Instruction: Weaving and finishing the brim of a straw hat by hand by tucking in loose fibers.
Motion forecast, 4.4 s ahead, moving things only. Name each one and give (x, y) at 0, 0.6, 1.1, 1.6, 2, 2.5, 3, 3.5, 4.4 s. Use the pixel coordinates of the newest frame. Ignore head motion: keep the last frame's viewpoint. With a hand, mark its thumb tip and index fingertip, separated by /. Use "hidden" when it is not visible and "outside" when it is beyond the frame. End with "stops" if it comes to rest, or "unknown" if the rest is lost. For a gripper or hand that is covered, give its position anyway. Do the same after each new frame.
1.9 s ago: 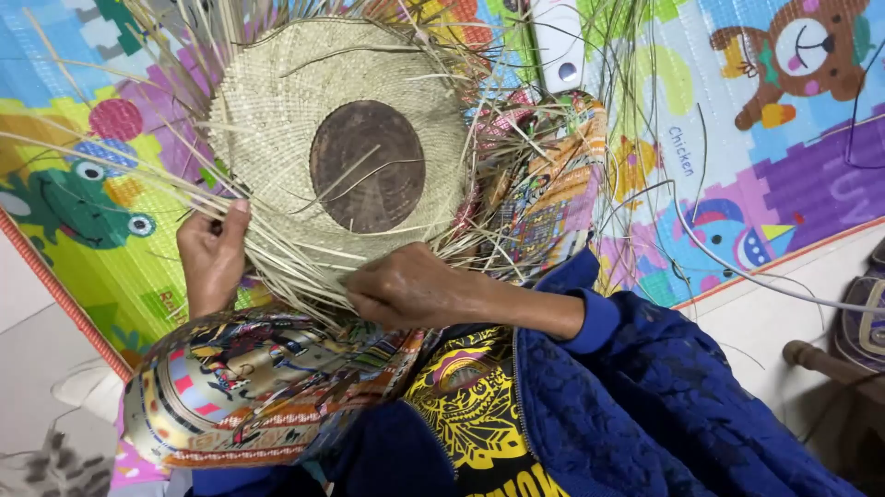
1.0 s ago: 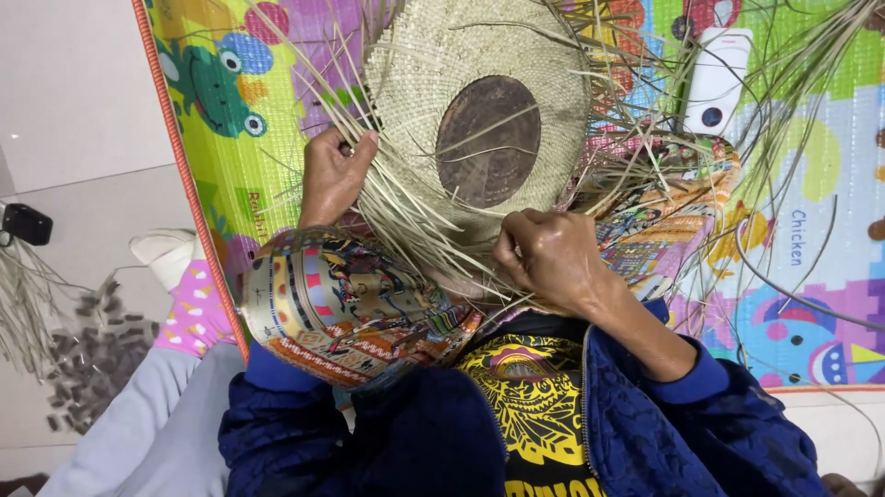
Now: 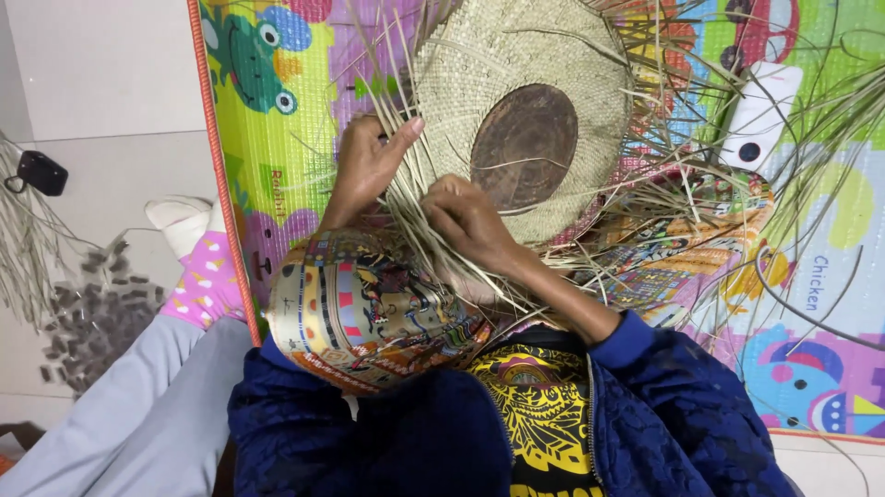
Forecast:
woven straw hat with brown disc on its crown: (514, 133) (517, 130) (525, 125) (525, 125) (522, 126) (528, 126) (531, 124) (524, 124) (533, 123)
left hand: (410, 116)/(390, 158) (415, 132)/(405, 140) (408, 138)/(412, 149) (428, 135)/(388, 152) (414, 133)/(411, 145) (423, 134)/(400, 103) (432, 138)/(429, 129) (386, 129)/(390, 137) (405, 158)/(395, 179)
right hand: (429, 212)/(422, 213) (531, 223)/(510, 210) (445, 139)/(433, 125) (437, 138)/(423, 122) (431, 144)/(420, 120) (443, 132)/(439, 130) (421, 112)/(432, 121) (420, 128)/(418, 116) (344, 188)/(348, 178)

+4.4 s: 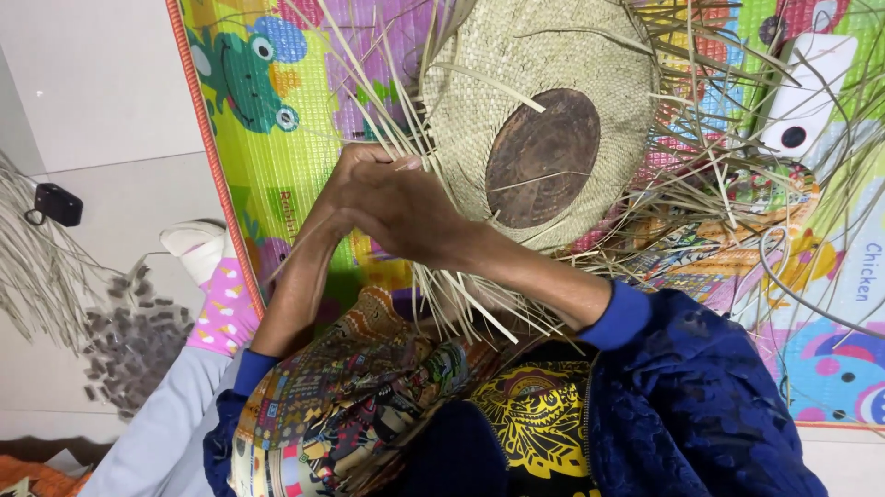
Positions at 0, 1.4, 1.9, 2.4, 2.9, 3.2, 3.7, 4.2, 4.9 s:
left hand: (404, 170)/(396, 191) (395, 167)/(393, 168) (404, 163)/(407, 159) (403, 156)/(398, 121) (400, 158)/(392, 135) (402, 160)/(398, 142) stops
right hand: (341, 209)/(345, 199) (417, 144)/(419, 152) (422, 134)/(433, 149) (426, 155)/(419, 151) (447, 174)/(449, 161) (428, 161)/(421, 149) (446, 179)/(449, 188) (410, 141)/(416, 130) (421, 161)/(413, 164)

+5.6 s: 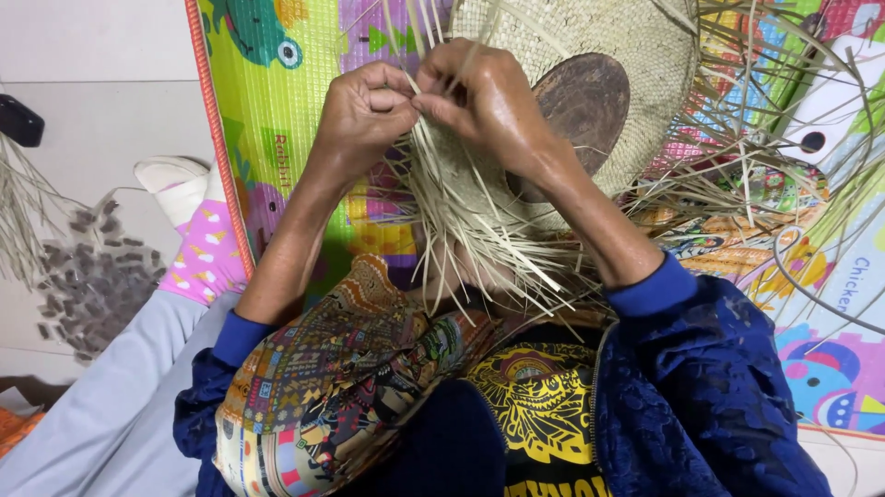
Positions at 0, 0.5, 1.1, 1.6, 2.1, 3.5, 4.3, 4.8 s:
left hand: (416, 112)/(415, 97) (423, 103)/(418, 112) (422, 107)/(411, 103) (424, 106)/(421, 104) (433, 110)/(429, 112) (430, 101)/(429, 102) stops
right hand: (424, 98)/(436, 102) (433, 79)/(423, 86) (430, 100)/(440, 78) (446, 112)/(435, 112) (430, 49)/(439, 70) (436, 149)/(441, 154) (470, 131)/(458, 110) (445, 127)/(445, 104)

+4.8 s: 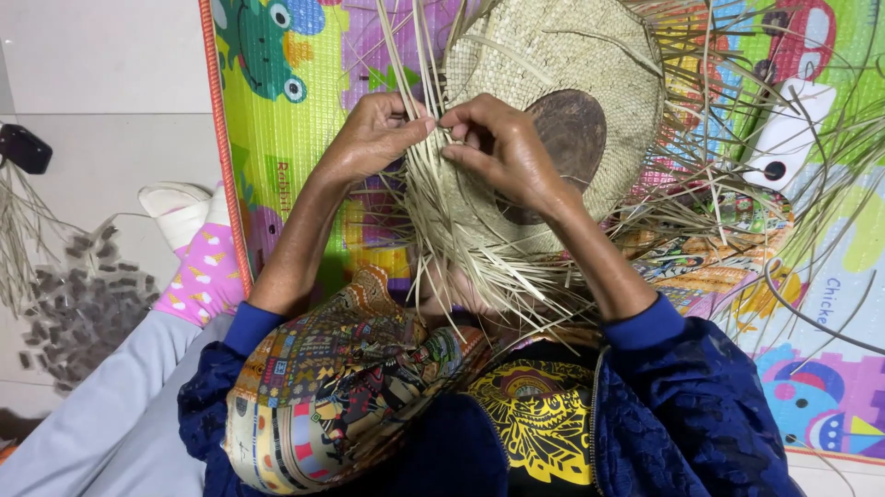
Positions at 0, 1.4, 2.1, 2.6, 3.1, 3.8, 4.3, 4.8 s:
left hand: (431, 127)/(425, 128) (427, 128)/(427, 117) (435, 129)/(414, 141) (439, 127)/(438, 105) (437, 124)/(403, 137) (433, 128)/(424, 136) (435, 130)/(439, 140) (439, 132)/(432, 113)
right hand: (445, 146)/(445, 126) (439, 127)/(438, 101) (447, 101)/(440, 108) (440, 121)/(445, 104) (453, 117)/(442, 125) (485, 110)/(478, 102) (468, 118)/(461, 109) (463, 114)/(453, 104)

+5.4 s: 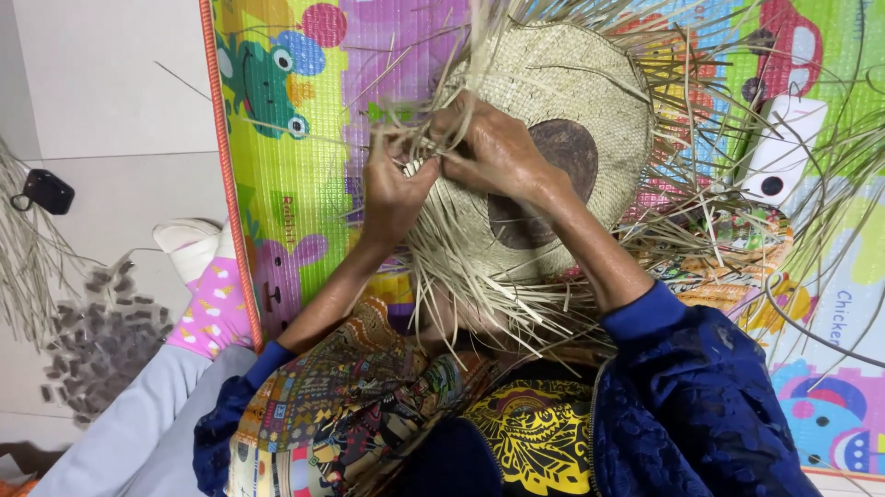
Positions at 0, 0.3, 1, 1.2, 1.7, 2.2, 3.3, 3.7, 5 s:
left hand: (440, 157)/(417, 116) (432, 154)/(423, 135) (439, 143)/(423, 151) (419, 160)/(420, 152) (429, 146)/(432, 160) (432, 150)/(422, 143) (433, 150)/(429, 134) (422, 154)/(425, 142) (420, 154)/(424, 126)
right hand: (445, 151)/(446, 146) (449, 155)/(451, 149) (469, 155)/(467, 125) (448, 160)/(445, 142) (412, 188)/(420, 183) (311, 263)/(313, 260) (455, 149)/(440, 125) (425, 145)/(429, 132) (458, 147)/(457, 132)

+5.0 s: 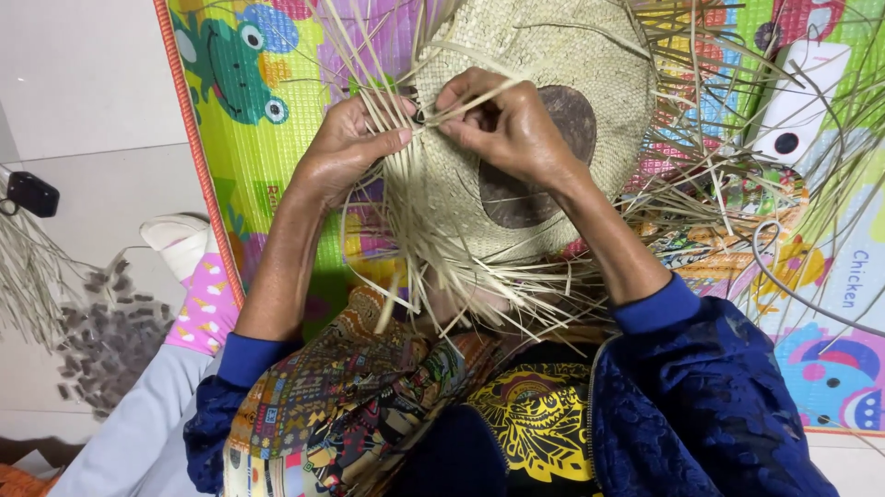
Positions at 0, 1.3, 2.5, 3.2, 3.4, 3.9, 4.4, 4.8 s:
left hand: (408, 139)/(411, 108) (418, 135)/(403, 94) (419, 123)/(377, 151) (398, 145)/(398, 141) (394, 147)/(371, 118) (385, 153)/(380, 111) (375, 153)/(358, 113) (382, 155)/(385, 152)
right hand: (447, 128)/(445, 113) (432, 143)/(434, 140) (546, 70)/(561, 65) (446, 123)/(451, 110) (440, 127)/(437, 120) (447, 124)/(443, 114) (447, 124)/(443, 114) (442, 129)/(437, 117)

